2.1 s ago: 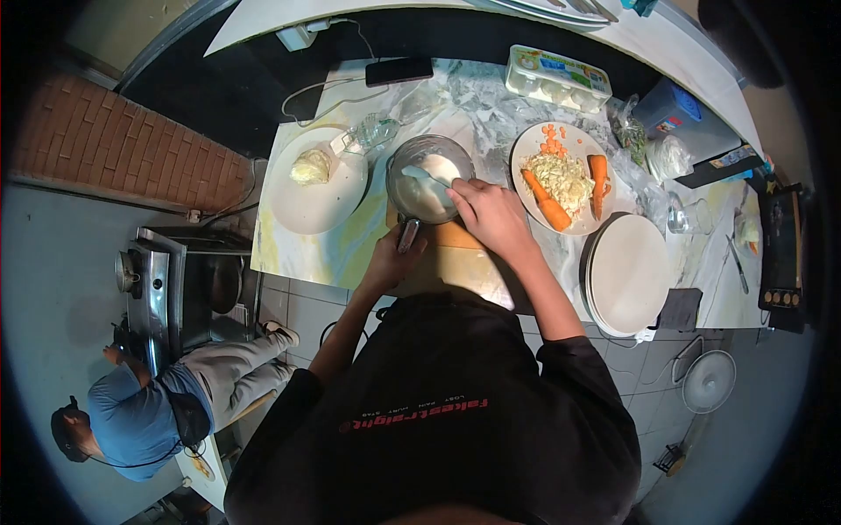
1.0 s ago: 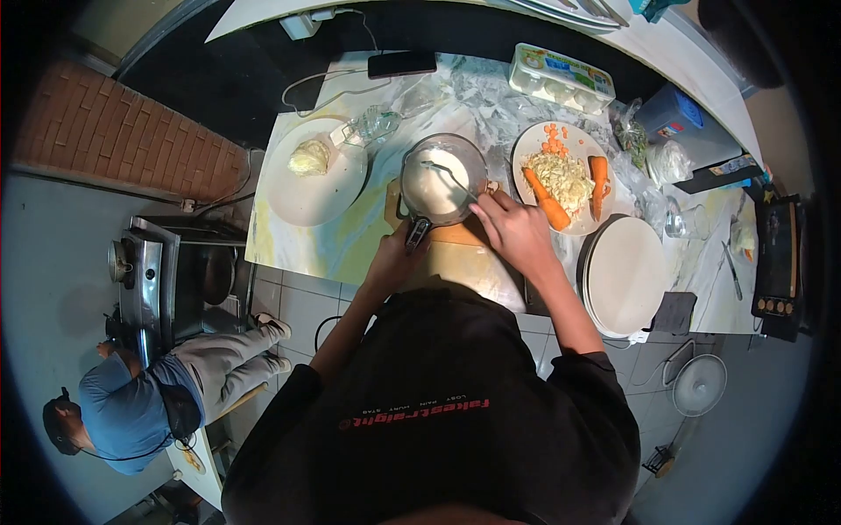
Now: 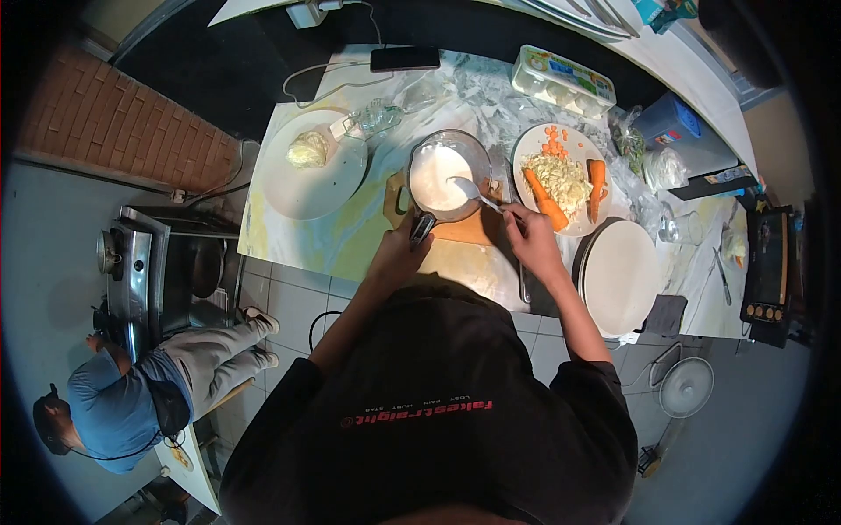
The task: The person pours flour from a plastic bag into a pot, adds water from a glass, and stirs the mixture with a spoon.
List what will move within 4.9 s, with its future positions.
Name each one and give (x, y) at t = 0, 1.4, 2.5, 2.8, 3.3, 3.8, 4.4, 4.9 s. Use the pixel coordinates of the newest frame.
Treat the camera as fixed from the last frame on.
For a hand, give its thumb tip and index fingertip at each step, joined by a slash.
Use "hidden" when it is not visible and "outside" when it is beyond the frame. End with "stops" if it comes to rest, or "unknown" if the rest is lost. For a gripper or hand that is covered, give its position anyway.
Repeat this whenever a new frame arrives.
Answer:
metal spoon: (478, 196) (458, 199) (474, 183) (462, 201) (480, 197) (477, 178) (473, 177) (465, 168)
right hand: (510, 217)/(505, 211) (467, 205)/(462, 201) (496, 196)/(488, 189) (472, 209)/(469, 207) (501, 209)/(498, 201) (508, 202)/(493, 183) (507, 203)/(493, 186) (499, 197)/(483, 178)

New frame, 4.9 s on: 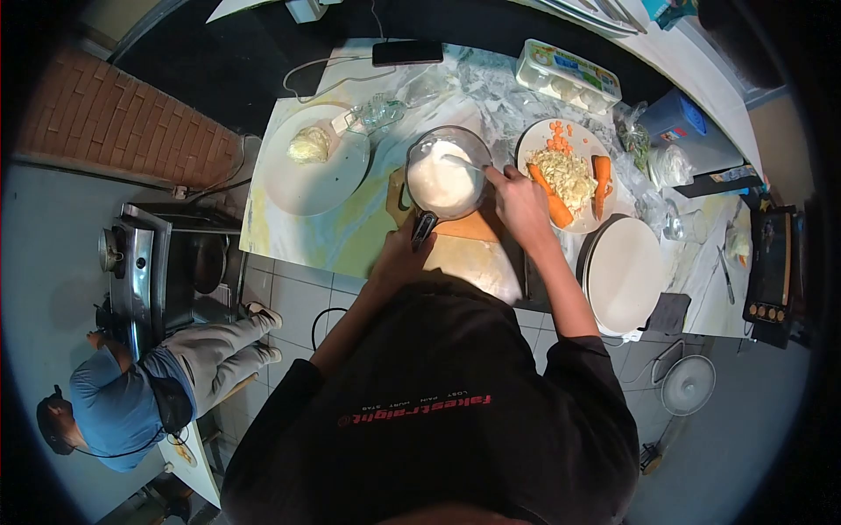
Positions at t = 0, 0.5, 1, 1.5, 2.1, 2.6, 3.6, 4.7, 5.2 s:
metal spoon: (469, 164) (454, 169) (457, 173) (444, 156) (439, 159) (472, 164) (453, 186) (460, 196) (473, 205)
right hand: (504, 193)/(487, 174) (490, 194)/(470, 177) (495, 203)/(479, 182) (476, 185)/(463, 163) (472, 183)/(457, 165) (503, 193)/(491, 174) (484, 198)/(479, 194) (488, 205)/(485, 197) (487, 210)/(489, 210)

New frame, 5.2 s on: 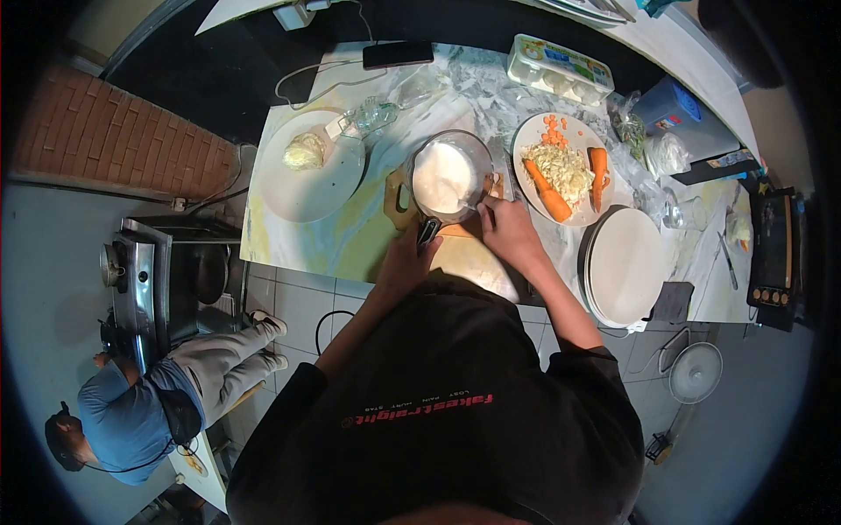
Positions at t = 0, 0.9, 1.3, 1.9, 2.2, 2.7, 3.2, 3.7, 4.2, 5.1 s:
small metal saucepan with black handle: (452, 176) (453, 173) (450, 150) (464, 132) (465, 139) (461, 136) (460, 138) stops
metal spoon: (470, 203) (474, 180) (474, 153) (498, 148) (493, 149) (490, 142) (479, 136) (456, 148) (464, 169) (463, 143)
left hand: (440, 240)/(425, 225) (443, 239)/(430, 221) (437, 212)/(426, 202) (449, 188)/(436, 173) (450, 196)/(438, 186) (445, 194)/(435, 175) (445, 198)/(437, 183) (446, 196)/(432, 171) (448, 192)/(440, 178) (447, 202)/(431, 176)
right hand: (485, 208)/(487, 208) (490, 185)/(490, 188) (499, 153)/(500, 156) (511, 153)/(516, 154) (509, 168)/(512, 163) (506, 152)/(506, 154) (496, 155)/(497, 151) (478, 163)/(478, 159) (482, 195)/(477, 173) (486, 170)/(479, 149)

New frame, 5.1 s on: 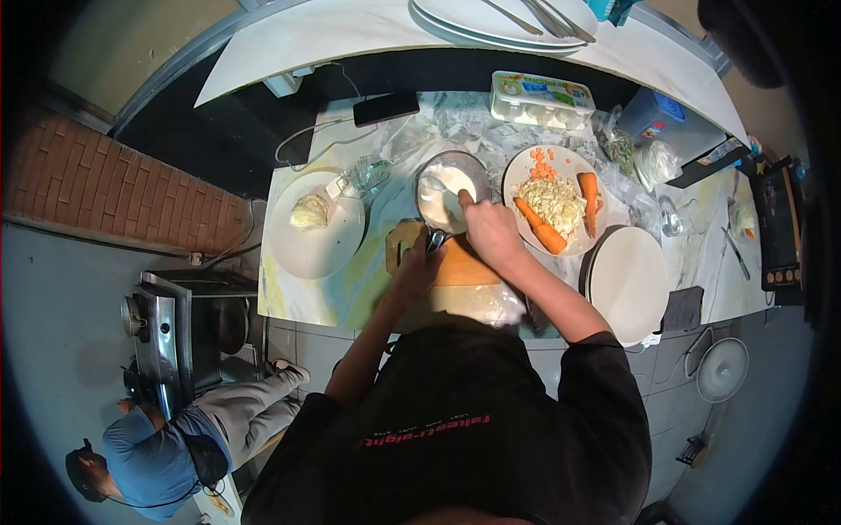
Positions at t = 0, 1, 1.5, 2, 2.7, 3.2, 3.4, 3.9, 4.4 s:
metal spoon: (449, 194) (444, 206) (457, 224) (472, 195) (470, 222) (477, 212) (452, 211) (469, 215) (471, 203)
right hand: (474, 217)/(466, 198) (472, 228)/(462, 209) (479, 242)/(474, 226) (501, 218)/(498, 204) (487, 229)/(486, 237) (495, 218)/(492, 222) (477, 217)/(473, 223) (480, 231)/(481, 229) (493, 224)/(488, 214)

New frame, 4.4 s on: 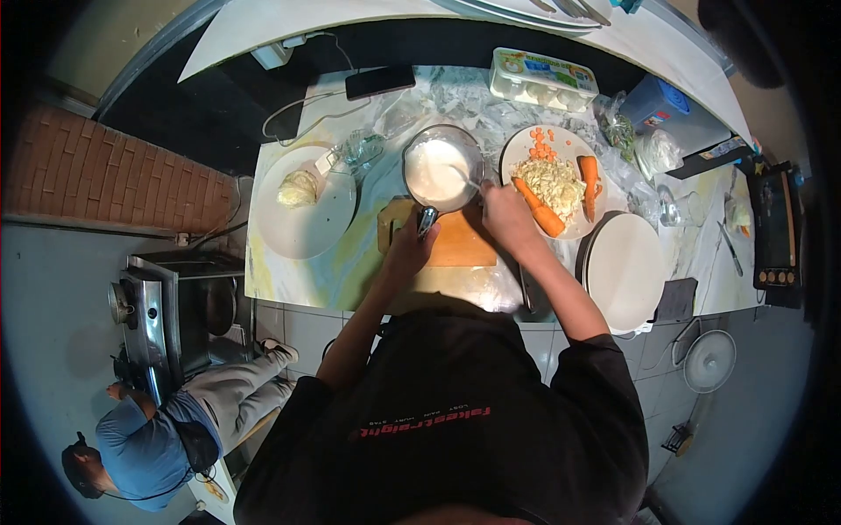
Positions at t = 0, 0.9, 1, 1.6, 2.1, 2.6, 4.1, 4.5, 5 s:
metal spoon: (469, 181) (452, 164) (460, 172) (474, 183) (470, 180) (471, 186) (470, 170) (457, 171) (464, 171)
right hand: (492, 203)/(487, 193) (474, 189)/(472, 180) (479, 192)/(478, 183) (491, 202)/(492, 196) (490, 189)/(489, 192) (490, 195)/(487, 195) (489, 182)/(489, 186) (475, 184)/(473, 186) (480, 181)/(479, 183)

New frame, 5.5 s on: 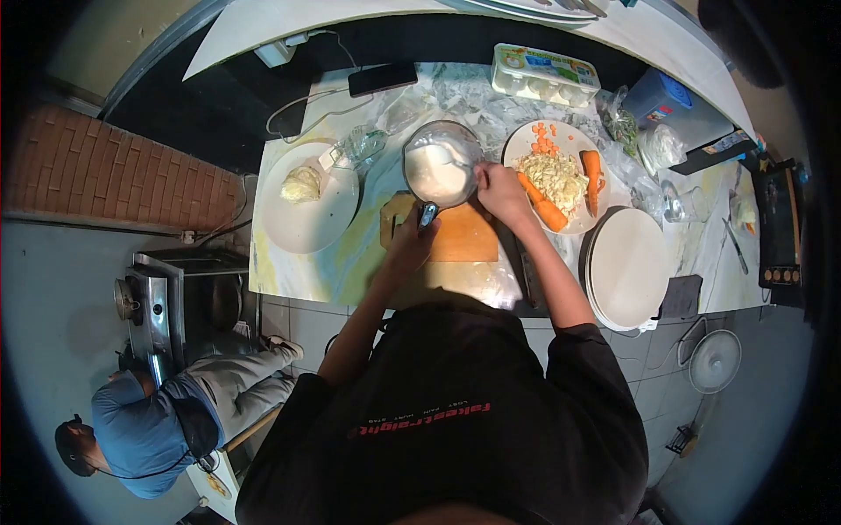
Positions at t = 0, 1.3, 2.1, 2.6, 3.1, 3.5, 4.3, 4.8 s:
small metal saucepan with black handle: (443, 164) (445, 165) (434, 163) (432, 165) (434, 167) (446, 170) (457, 175) (445, 171)
metal spoon: (464, 164) (460, 189) (467, 160) (456, 157) (453, 161) (450, 175) (481, 195) (473, 175)
right hand: (482, 177)/(476, 177) (475, 195)/(474, 196) (483, 174)/(482, 172) (471, 174)/(473, 173) (472, 180)/(473, 175) (471, 185)/(470, 184) (494, 202)/(493, 206) (495, 191)/(492, 194)

